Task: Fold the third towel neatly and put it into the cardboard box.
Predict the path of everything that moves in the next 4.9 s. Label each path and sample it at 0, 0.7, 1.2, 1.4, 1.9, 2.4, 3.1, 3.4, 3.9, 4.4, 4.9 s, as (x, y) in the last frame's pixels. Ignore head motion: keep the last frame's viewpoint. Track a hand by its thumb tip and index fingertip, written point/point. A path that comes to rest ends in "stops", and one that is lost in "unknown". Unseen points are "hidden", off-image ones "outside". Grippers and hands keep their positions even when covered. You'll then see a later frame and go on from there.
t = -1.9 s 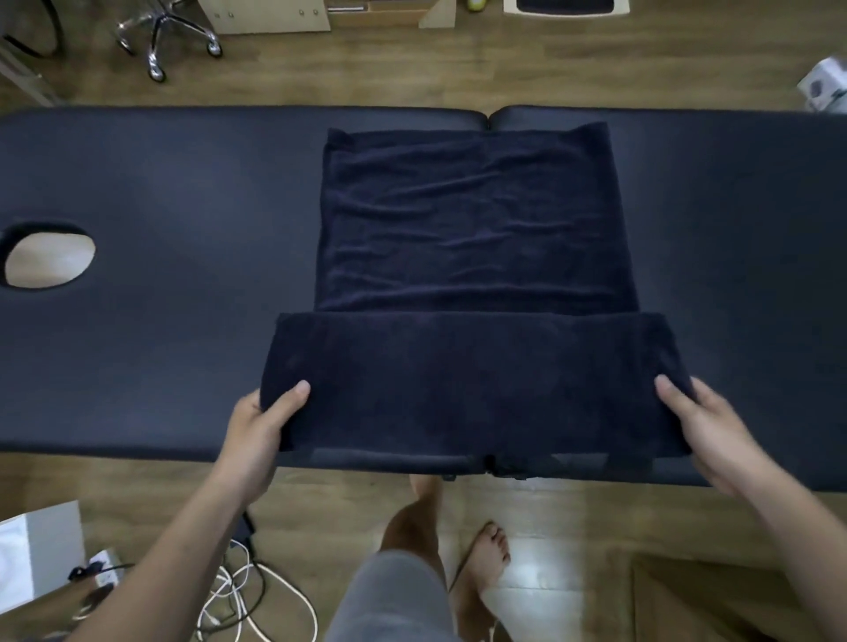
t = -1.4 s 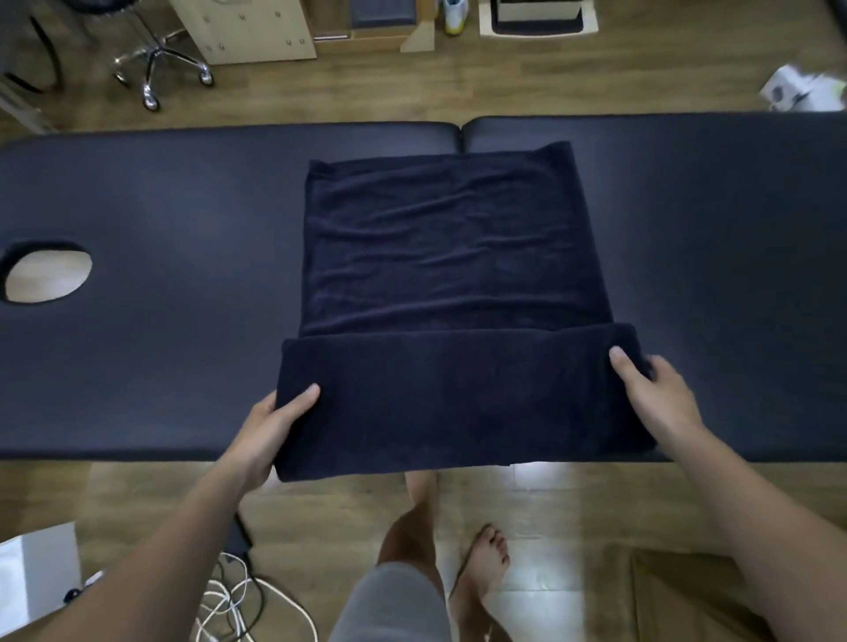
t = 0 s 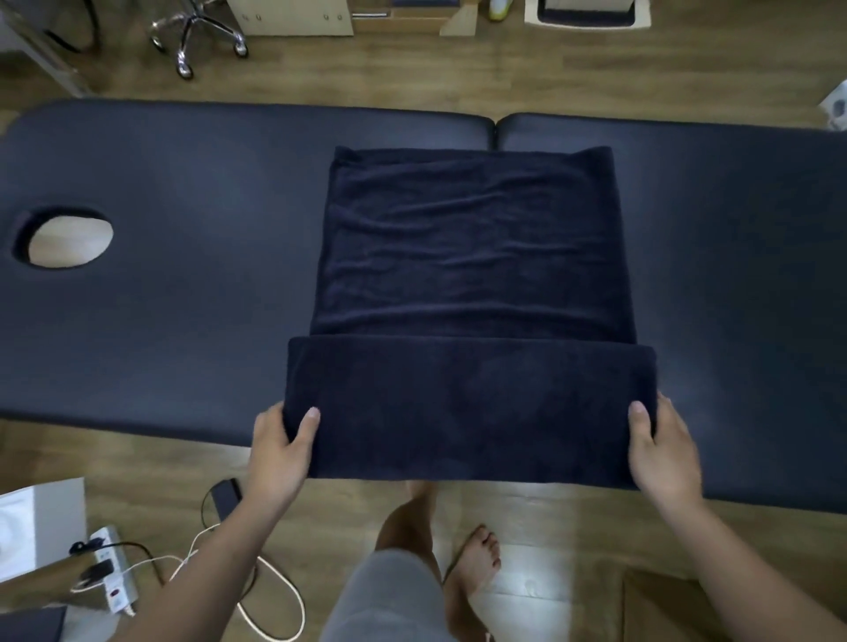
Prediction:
dark navy towel: (472, 331) (481, 423) (474, 362) (476, 352) (477, 371) (482, 402) (482, 441) (491, 379) (486, 367) (484, 348) (484, 348)
left hand: (316, 405)/(306, 409) (267, 499)/(283, 448) (315, 390)/(302, 403) (312, 364)/(308, 363) (329, 400)/(325, 383) (320, 416)/(320, 427) (297, 446)/(280, 451) (264, 331)/(265, 320) (317, 340)/(315, 336) (470, 348)/(472, 298) (477, 320)/(476, 273)
right hand: (639, 403)/(641, 397) (678, 486)/(664, 453) (658, 429)/(651, 413) (620, 393)/(621, 386) (613, 411)/(631, 396) (628, 442)/(638, 453) (638, 470)/(657, 476) (711, 343)/(683, 355) (639, 404)/(647, 394) (493, 343)/(504, 300) (498, 320)/(508, 286)

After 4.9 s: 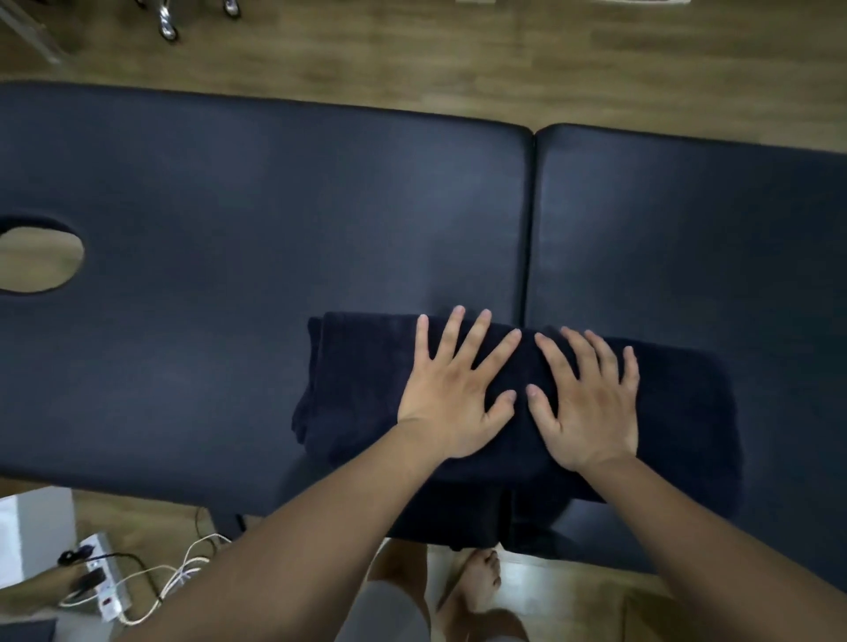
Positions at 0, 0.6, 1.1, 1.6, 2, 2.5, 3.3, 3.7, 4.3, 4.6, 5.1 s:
left hand: (511, 388)/(510, 328) (465, 390)/(454, 329) (368, 376)/(332, 332) (449, 400)/(437, 342) (407, 383)/(394, 327) (480, 437)/(496, 369) (463, 428)/(439, 355) (388, 381)/(308, 328) (330, 326)/(331, 364) (337, 361)/(306, 355) (366, 394)/(336, 376)
right hand: (534, 385)/(545, 340) (531, 387)/(541, 339) (653, 418)/(678, 372) (648, 430)/(670, 382) (461, 441)/(458, 386) (626, 376)/(646, 342) (571, 441)/(592, 385) (653, 407)/(724, 377) (671, 416)/(703, 396) (669, 411)/(699, 393) (674, 415)/(690, 420)

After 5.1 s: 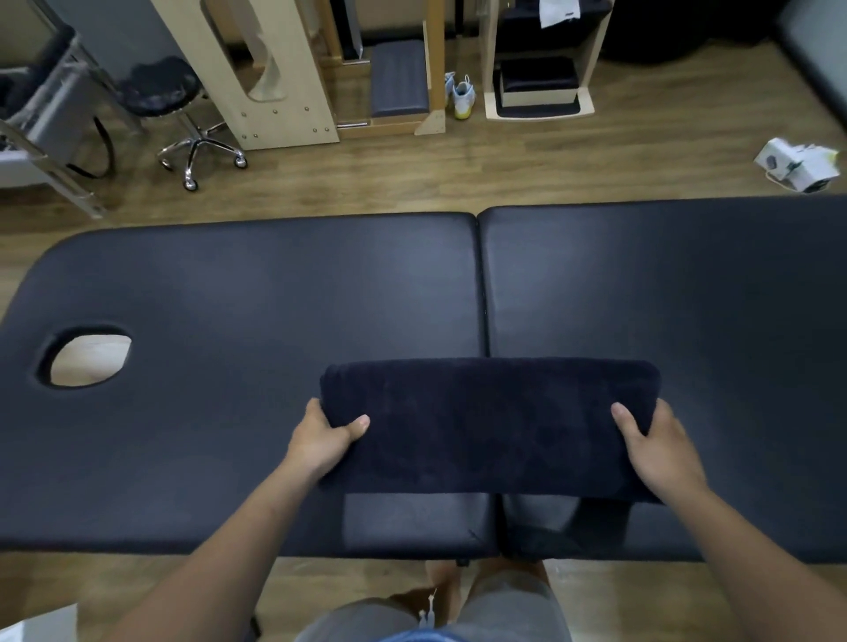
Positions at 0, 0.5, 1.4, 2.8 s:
dark navy towel: (491, 428) (495, 425) (510, 482) outside
left hand: (368, 420)/(342, 411) (375, 396)/(369, 426) (386, 437)/(382, 426) outside
right hand: (615, 401)/(639, 410) (601, 397)/(643, 428) (681, 541)/(682, 522) unknown

